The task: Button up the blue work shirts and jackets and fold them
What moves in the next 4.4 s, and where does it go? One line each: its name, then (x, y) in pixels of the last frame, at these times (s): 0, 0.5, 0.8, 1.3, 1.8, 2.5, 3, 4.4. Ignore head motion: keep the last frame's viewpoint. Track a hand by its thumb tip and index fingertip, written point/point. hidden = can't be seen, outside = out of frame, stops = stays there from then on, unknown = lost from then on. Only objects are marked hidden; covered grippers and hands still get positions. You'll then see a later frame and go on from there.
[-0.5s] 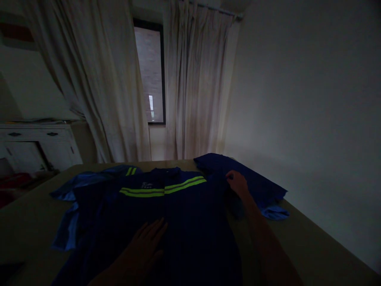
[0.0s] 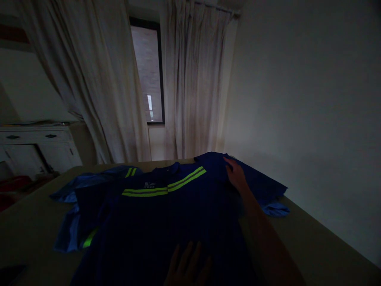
left hand: (206, 278)/(212, 259) (172, 198)/(174, 201) (163, 201)/(168, 194) (168, 203)/(173, 194) (172, 194)/(173, 194) (171, 192)/(174, 192) (170, 191)/(173, 192) (170, 201)/(172, 202)
right hand: (227, 167)/(223, 159) (183, 196)/(179, 190) (174, 213)/(177, 208) (179, 206)/(179, 203) (177, 197)/(176, 197) (174, 197)/(176, 198) (176, 197)/(175, 200) (174, 211)/(173, 209)

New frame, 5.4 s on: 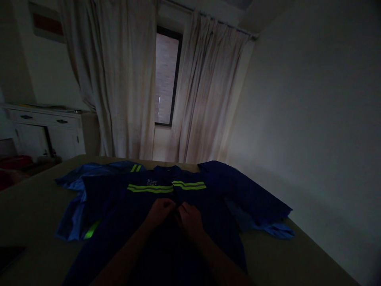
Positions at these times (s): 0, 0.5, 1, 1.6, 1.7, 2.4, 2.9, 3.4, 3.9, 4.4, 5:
left hand: (175, 203)/(176, 208) (175, 204)/(176, 206) (173, 203)/(174, 206) (171, 207)/(176, 204) (170, 209)/(176, 203) (172, 209)/(171, 213) (173, 206)/(171, 211) (174, 207)/(173, 211) (174, 212)/(171, 223) (176, 209)/(172, 219) (172, 221)/(173, 222)
right hand: (176, 214)/(178, 214) (173, 212)/(176, 212) (176, 213)/(174, 213) (180, 209)/(177, 209) (179, 212)/(174, 210) (170, 232)/(174, 225) (176, 226)/(176, 225) (173, 226)/(177, 226) (173, 228)/(174, 224) (176, 222)/(175, 225) (170, 257)/(170, 249)

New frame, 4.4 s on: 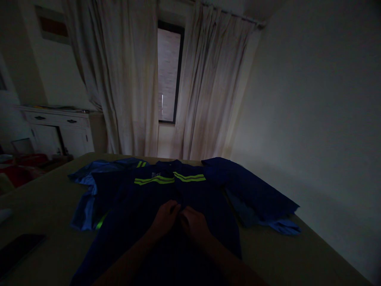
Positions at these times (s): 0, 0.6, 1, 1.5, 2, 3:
left hand: (180, 204)/(176, 213) (177, 216)/(177, 216) (177, 218)/(178, 223) (180, 229)/(175, 238) (182, 225)/(178, 233) (188, 268)/(196, 236)
right hand: (180, 216)/(179, 219) (174, 249)/(175, 241) (173, 267)/(174, 248) (179, 247)/(179, 243) (181, 241)/(183, 243) (213, 208)/(211, 205)

